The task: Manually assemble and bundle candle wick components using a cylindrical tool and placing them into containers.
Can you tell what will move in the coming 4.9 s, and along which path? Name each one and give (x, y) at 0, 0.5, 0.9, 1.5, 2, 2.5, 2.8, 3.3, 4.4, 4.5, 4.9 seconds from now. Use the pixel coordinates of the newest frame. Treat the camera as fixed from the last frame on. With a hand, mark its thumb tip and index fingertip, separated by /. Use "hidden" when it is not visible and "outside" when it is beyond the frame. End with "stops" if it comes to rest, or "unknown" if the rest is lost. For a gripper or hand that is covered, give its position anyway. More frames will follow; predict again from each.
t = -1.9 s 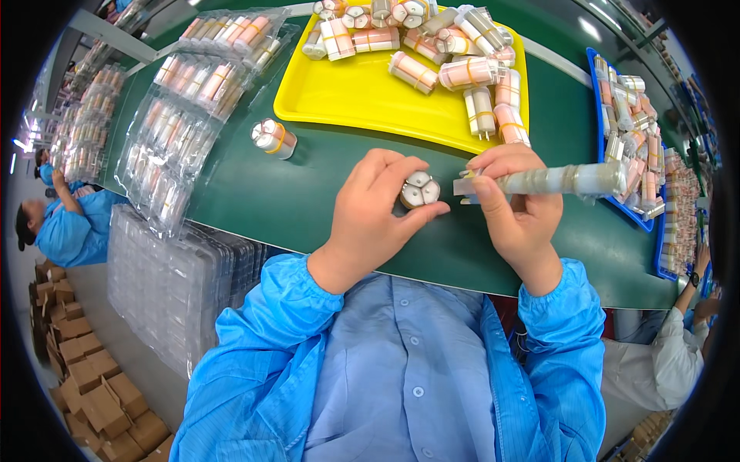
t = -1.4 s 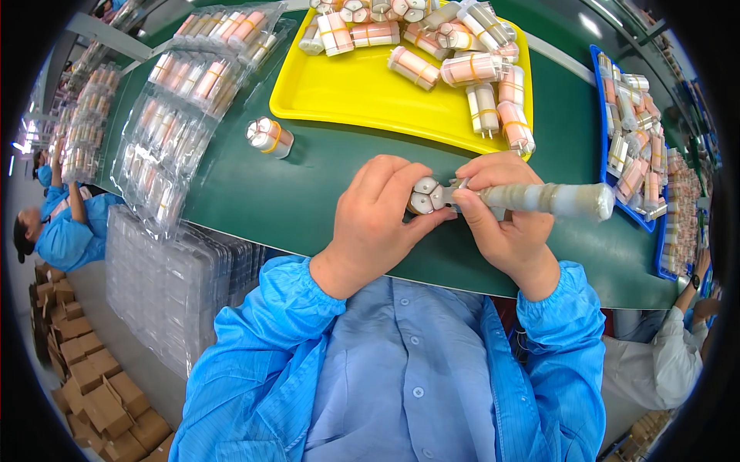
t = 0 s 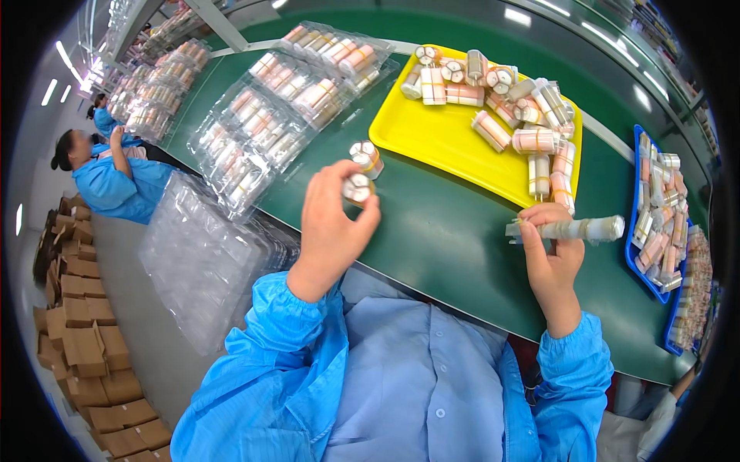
tape-wrapped cylindrical tool: (567, 230) (559, 230) (554, 237) (549, 238) (526, 247) (538, 236) (591, 231) (570, 244) (581, 234) (584, 233) (566, 237)
pink and white candle mold bundle: (357, 189) (357, 160) (290, 73) hidden hidden hidden hidden hidden hidden hidden hidden
pink and white candle mold bundle: (490, 131) (490, 131) (490, 131) (490, 131) (490, 131) (477, 130) (483, 233) (487, 245) (491, 238) stops
left hand: (367, 198)/(357, 166) (370, 160)/(360, 133) (296, 76)/(290, 58) (305, 55)/(303, 50) (407, 83)/(423, 67) (466, 145)/(477, 121) (479, 246)/(491, 211) (481, 257)/(497, 225) (489, 253)/(500, 219) stops
right hand: (521, 222)/(531, 221) (518, 226)/(528, 227) (511, 231)/(522, 231) (509, 231)/(521, 230) (494, 238)/(509, 232) (503, 227)/(520, 221) (534, 223)/(545, 220) (510, 236)/(523, 233) (521, 232)/(532, 230) (526, 228)/(536, 225) (513, 230)/(525, 227)

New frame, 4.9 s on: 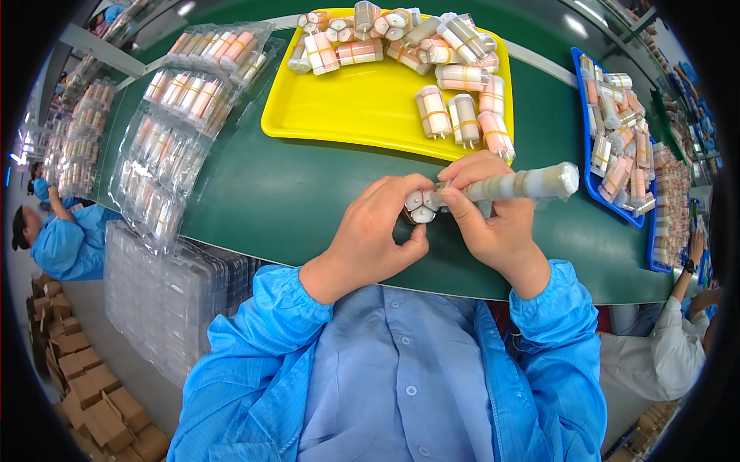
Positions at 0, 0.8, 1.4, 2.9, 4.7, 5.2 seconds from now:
tape-wrapped cylindrical tool: (509, 187) (508, 185) (538, 159) (506, 183) (504, 190) (505, 181)
pink and white candle mold bundle: (421, 206) (420, 207) (405, 194) hidden hidden hidden
pink and white candle mold bundle: (320, 52) (320, 52) (320, 52) (320, 52) (426, 195) (428, 194)
left hand: (421, 225)/(428, 184) (419, 227)/(422, 165) (406, 200)/(398, 158) (187, 150)/(176, 134) (442, 211)/(427, 175) (434, 212)/(437, 166)
right hand: (442, 191)/(455, 185) (443, 190)/(453, 184) (480, 159)/(485, 150) (451, 185)/(460, 179) (447, 187)/(461, 183) (449, 182)/(459, 176)

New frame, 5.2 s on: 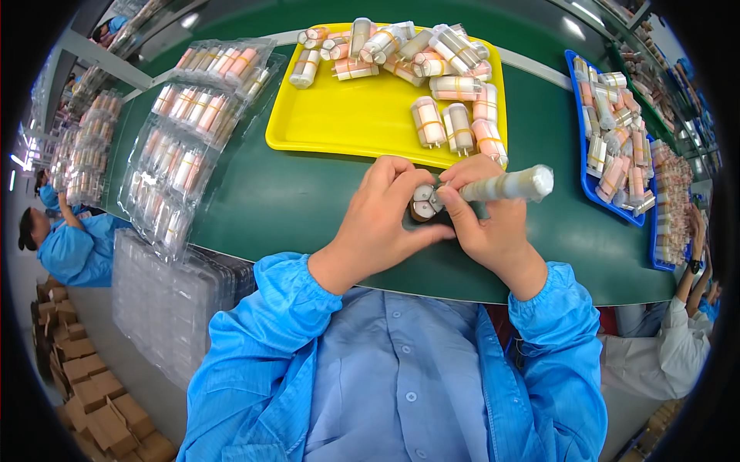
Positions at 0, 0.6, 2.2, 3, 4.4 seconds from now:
tape-wrapped cylindrical tool: (497, 187) (499, 174) hidden (493, 167) (551, 24)
yellow plastic tray: (388, 98) (388, 98) (386, 108) (382, 201) (395, 196)
green tray of candle molds: hidden hidden (664, 55) (664, 55) (597, 35)
left hand: (431, 220)/(432, 175) (441, 223)/(432, 174) (368, 177)/(366, 161) (305, 140)/(307, 110) (256, 93)/(312, 101)

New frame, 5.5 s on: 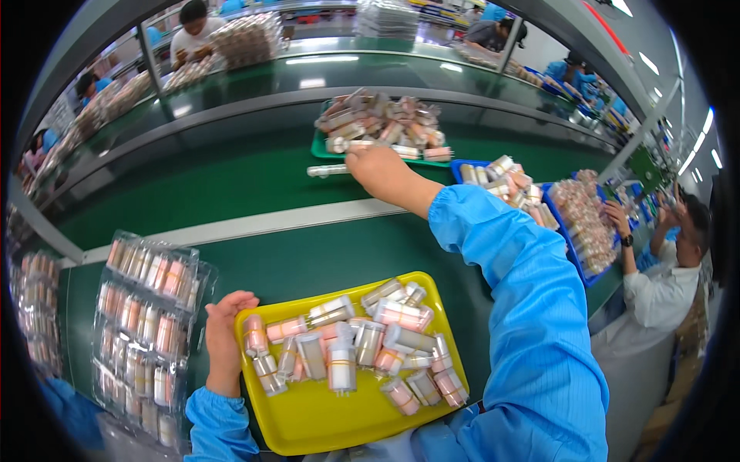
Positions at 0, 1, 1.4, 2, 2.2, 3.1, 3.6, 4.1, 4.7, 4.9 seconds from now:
tape-wrapped cylindrical tool: (332, 170) (367, 208) (400, 234) (436, 438) (475, 415) (395, 402) (357, 411) (361, 400) stops
green tray of candle molds: (384, 129) (344, 166) (351, 204) (360, 205) stops
white and pink candle mold bundle: (341, 364) (341, 364) (341, 364) (341, 369) (327, 415) (311, 429) (314, 426) (313, 427) (314, 425) (315, 420)
left hand: (203, 303)/(247, 296) (214, 290)/(254, 284) (234, 312)/(241, 295) (342, 381)/(334, 363) (330, 416)/(324, 400) (324, 426)/(311, 413) (324, 423)/(308, 410) (325, 428)/(301, 403) (327, 429)/(297, 401) (330, 424)/(297, 402)
right hand: (361, 170)/(357, 166) (401, 206)/(394, 202) (419, 236)/(420, 222) (445, 406)/(444, 406) (459, 396)/(459, 391) (344, 421)/(348, 414) (324, 426)/(327, 419) (325, 419)/(327, 412) stops

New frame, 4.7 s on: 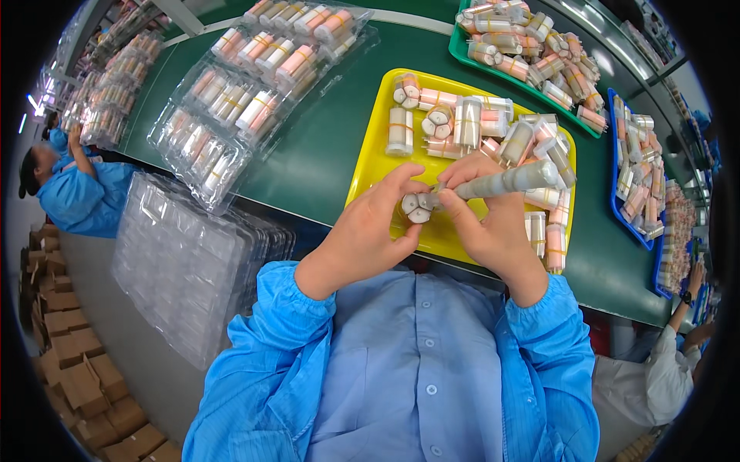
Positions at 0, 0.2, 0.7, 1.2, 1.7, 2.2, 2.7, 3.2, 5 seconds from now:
tape-wrapped cylindrical tool: (497, 184) (493, 192) (560, 239) (555, 233) (552, 231) (513, 213) (522, 199) (525, 190) (552, 210)
white and pink candle mold bundle: (417, 207) (419, 206) (310, 185) (214, 171) stops
olive and white candle mold bundle: (467, 121) (467, 121) (467, 121) (467, 121) (426, 167) (433, 214) (433, 206) (433, 204) (291, 149)
left hand: (419, 228)/(418, 168) (424, 225)/(413, 174) (208, 123)/(193, 99) (352, 143)/(337, 103) (426, 183)/(436, 139) (430, 229)/(441, 181) (433, 224)/(435, 175) (431, 219)/(429, 166) (404, 108)/(410, 72)
right hand: (442, 194)/(450, 188) (441, 198)/(452, 193) (508, 219)/(520, 213) (499, 212)/(515, 206) (496, 210)/(512, 204) (461, 211)/(472, 205) (464, 200)/(473, 196) (465, 196)/(474, 188) (499, 194)/(512, 187)

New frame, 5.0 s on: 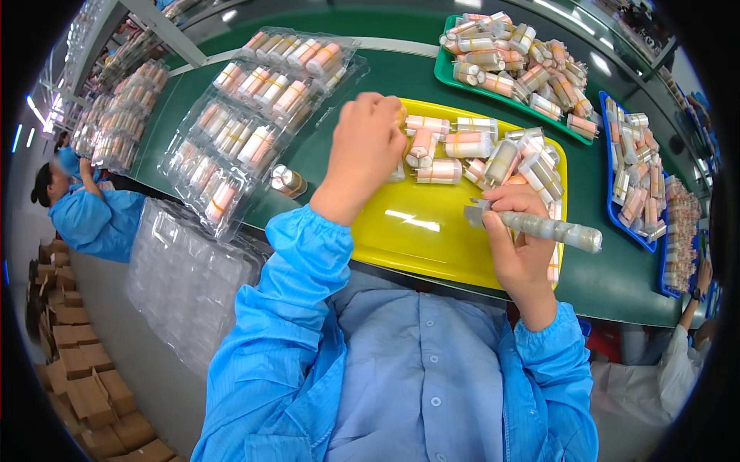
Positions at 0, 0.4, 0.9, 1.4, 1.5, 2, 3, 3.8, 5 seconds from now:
tape-wrapped cylindrical tool: (536, 226) (515, 228) (493, 226) (503, 216) (500, 217) (501, 207) (529, 238) (523, 264) (514, 236)
olive and white candle mold bundle: (288, 181) (288, 181) (288, 181) (288, 181) (288, 181) (288, 181) (298, 164) hidden hidden
pink banded candle mold bundle: (397, 118) (425, 229) (425, 230) (426, 228) (426, 228) (425, 226) (291, 175) hidden hidden
pink banded candle mold bundle: (422, 147) (422, 147) (422, 147) (422, 147) (422, 147) (422, 147) (422, 147) (422, 147) (422, 222)
left hand: (394, 137)/(396, 101) (420, 243)/(430, 205) (429, 244)/(428, 203) (428, 245)/(427, 196) (427, 238)/(424, 190) (425, 246)/(427, 191) (308, 179)/(284, 157) (218, 104)/(216, 95) (428, 238)/(424, 195)
right hand: (483, 215)/(496, 208) (460, 223)/(473, 215) (448, 228)/(456, 222) (450, 224)/(458, 214) (449, 224)/(457, 215) (447, 217)/(455, 207) (479, 232)/(490, 225) (474, 248)/(486, 242) (458, 230)/(471, 223)

